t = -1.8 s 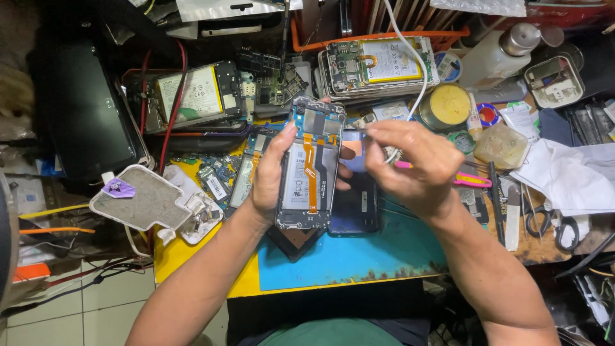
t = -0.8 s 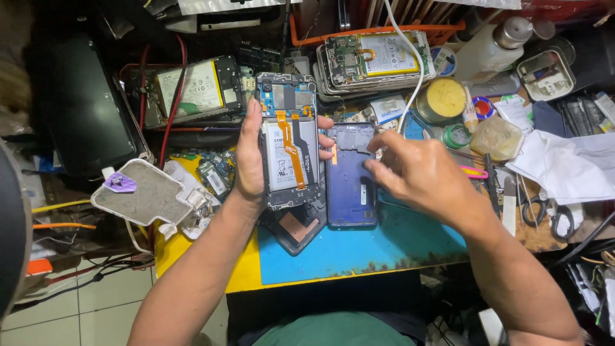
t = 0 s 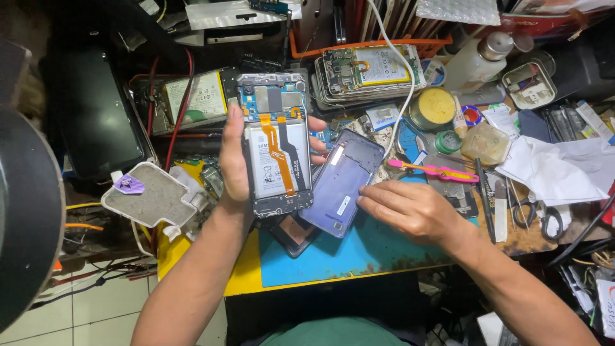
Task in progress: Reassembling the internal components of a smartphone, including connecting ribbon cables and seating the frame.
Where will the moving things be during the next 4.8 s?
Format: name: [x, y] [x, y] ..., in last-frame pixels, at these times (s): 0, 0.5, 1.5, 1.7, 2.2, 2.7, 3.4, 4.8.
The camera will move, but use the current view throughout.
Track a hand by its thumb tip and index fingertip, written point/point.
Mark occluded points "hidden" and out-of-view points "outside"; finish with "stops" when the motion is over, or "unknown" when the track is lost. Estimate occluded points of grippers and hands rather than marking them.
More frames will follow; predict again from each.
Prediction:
opened smartphone with white battery and orange ribbon cable: [276, 145] [255, 137] [289, 154] [287, 154] [290, 151] [300, 154] [305, 158] [293, 151]
blue phone back cover: [343, 183] [341, 85] [351, 73] [351, 72] [360, 54] stops
left hand: [235, 102]/[320, 116] [197, 101]/[295, 111] [254, 119]/[316, 125] [253, 117]/[315, 125] [257, 115]/[318, 124] [273, 132]/[323, 140] [287, 135]/[329, 135] [266, 120]/[328, 134]
right hand: [373, 211]/[361, 204] [364, 104]/[351, 105] [353, 90]/[347, 92] [352, 93]/[345, 92] [360, 80]/[356, 72] [314, 137]/[313, 131] [315, 139]/[322, 139] [356, 176]/[347, 156]

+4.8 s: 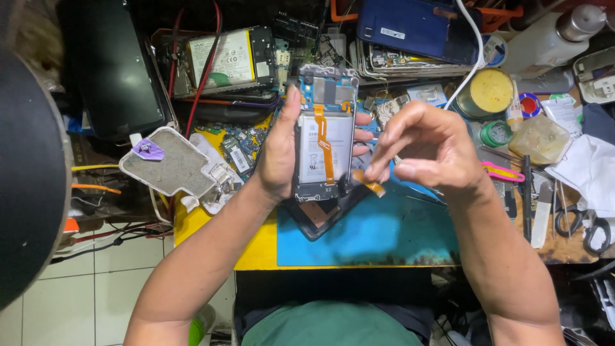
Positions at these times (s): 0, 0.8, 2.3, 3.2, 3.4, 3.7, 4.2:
opened smartphone with white battery and orange ribbon cable: [325, 134] [406, 108] [349, 157] [431, 99] [427, 112] [380, 136] [426, 105]
opened smartphone with grey interior and orange ribbon cable: hidden [298, 159] [293, 87] [307, 140] [304, 113] [351, 104] [391, 82]
black phone back cover with copper patch: [332, 202] [332, 202] [332, 202] [332, 202] [332, 202] [332, 202] [345, 186]
left hand: [298, 95]/[366, 117] [300, 125]/[283, 86] [310, 88]/[296, 31] [308, 122]/[310, 100] [303, 100]/[296, 81] [340, 87]/[354, 73] [355, 213]/[330, 161]
right hand: [394, 170]/[386, 145] [427, 102]/[425, 95] [371, 149]/[368, 142] [456, 97]/[452, 85] [449, 93]/[436, 79] [395, 110]/[387, 114] [446, 75]/[438, 84]

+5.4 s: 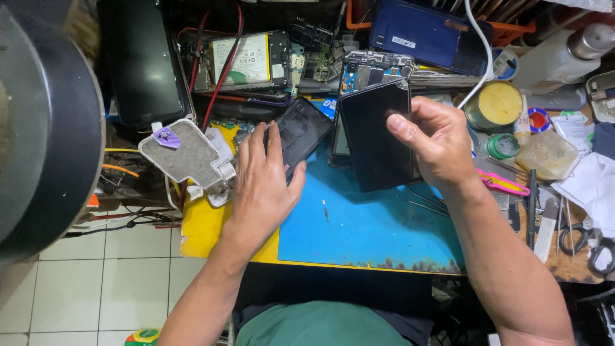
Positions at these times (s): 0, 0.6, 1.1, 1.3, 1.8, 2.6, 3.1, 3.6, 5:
opened smartphone with white battery and orange ribbon cable: [379, 136] [357, 148] [374, 215] [373, 229] [356, 256] [385, 217] [391, 215] [391, 210] [393, 210]
opened smartphone with grey interior and orange ribbon cable: [357, 96] [349, 104] [352, 133] [354, 134] [351, 133] [362, 135] stops
black phone back cover with copper patch: [292, 138] [280, 142] stops
left hand: [301, 164]/[276, 125] [327, 90]/[346, 100] [333, 102]/[347, 119] [350, 114]/[358, 106] [349, 128]/[317, 74] [369, 178]/[376, 126] [358, 210]/[376, 113] [357, 213]/[378, 110] [355, 218]/[377, 132]
right hand: [397, 115]/[394, 121] [375, 141]/[372, 138] [373, 220]/[376, 204] [370, 241]/[380, 212] [359, 282]/[383, 260] [387, 226]/[393, 209] [384, 219]/[379, 195] [382, 215]/[373, 200] [379, 219]/[378, 204]

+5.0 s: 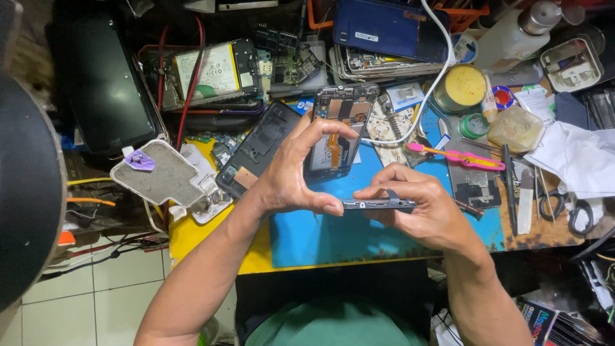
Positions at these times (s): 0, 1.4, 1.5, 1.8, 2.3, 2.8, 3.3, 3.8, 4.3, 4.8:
left hand: [341, 217]/[352, 129] [340, 213]/[350, 145] [341, 215]/[350, 145] [341, 213]/[350, 145] [340, 213]/[350, 146] [341, 213]/[350, 143] [342, 215]/[351, 144] [341, 211]/[350, 135] [345, 216]/[336, 89] [347, 213]/[341, 94]
right hand: [366, 215]/[363, 200] [374, 210]/[379, 198] [372, 211]/[373, 197] [377, 208]/[389, 194] [371, 210]/[364, 193] [367, 208]/[357, 205] [375, 214]/[363, 195] [412, 183]/[385, 156] [383, 150]/[376, 144] [403, 209]/[361, 196]

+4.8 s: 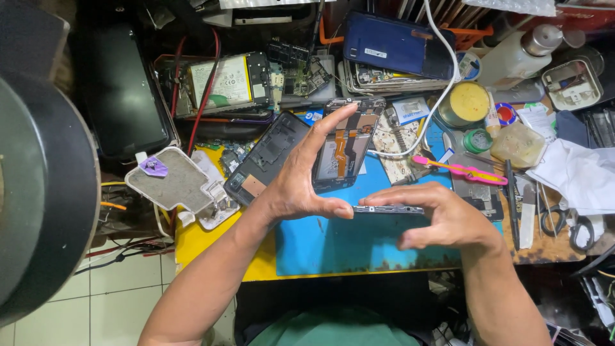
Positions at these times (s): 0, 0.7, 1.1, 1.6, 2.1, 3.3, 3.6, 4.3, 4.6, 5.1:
opened smartphone with white battery and orange ribbon cable: [387, 210] [388, 210] [388, 207] [387, 182] [352, 186] [354, 172] stops
opened smartphone with grey interior and orange ribbon cable: [346, 143] [347, 143] [345, 144] [342, 141] [334, 136] [347, 126] [336, 124] [335, 121] [327, 123] [330, 121]
left hand: [355, 223]/[352, 107] [354, 216]/[352, 110] [350, 212]/[326, 91] [349, 192]/[363, 159] [320, 157]/[350, 128] [327, 93]/[344, 131] [324, 101]/[333, 126] [337, 122]/[341, 113] [330, 115]/[336, 111] [340, 130]/[334, 112]
right hand: [410, 220]/[367, 206] [393, 177]/[375, 165] [389, 171]/[375, 157] [436, 140]/[379, 141] [359, 177]/[354, 165] [355, 162]/[352, 151] [354, 166]/[355, 149] [365, 146]/[358, 130] [359, 152]/[357, 133] [378, 138]/[358, 129]

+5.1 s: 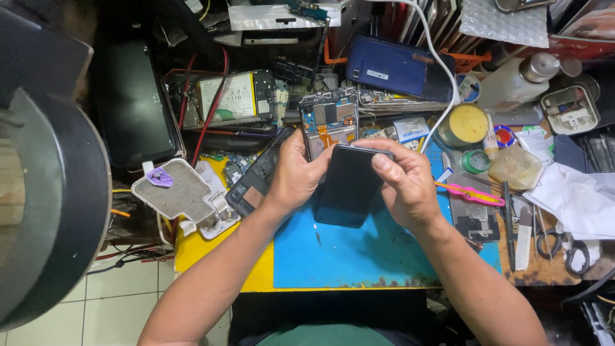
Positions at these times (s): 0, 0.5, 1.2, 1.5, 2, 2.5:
left hand: [341, 147]/[336, 129] [334, 149]/[328, 115] [339, 153]/[339, 125] [327, 141]/[338, 127] [333, 144]/[339, 139] [330, 145]/[331, 133]
right hand: [378, 156]/[358, 146] [365, 173]/[355, 146] [358, 179]/[353, 146] [352, 182]/[347, 150] [354, 182]/[349, 149] [359, 179]/[353, 148]

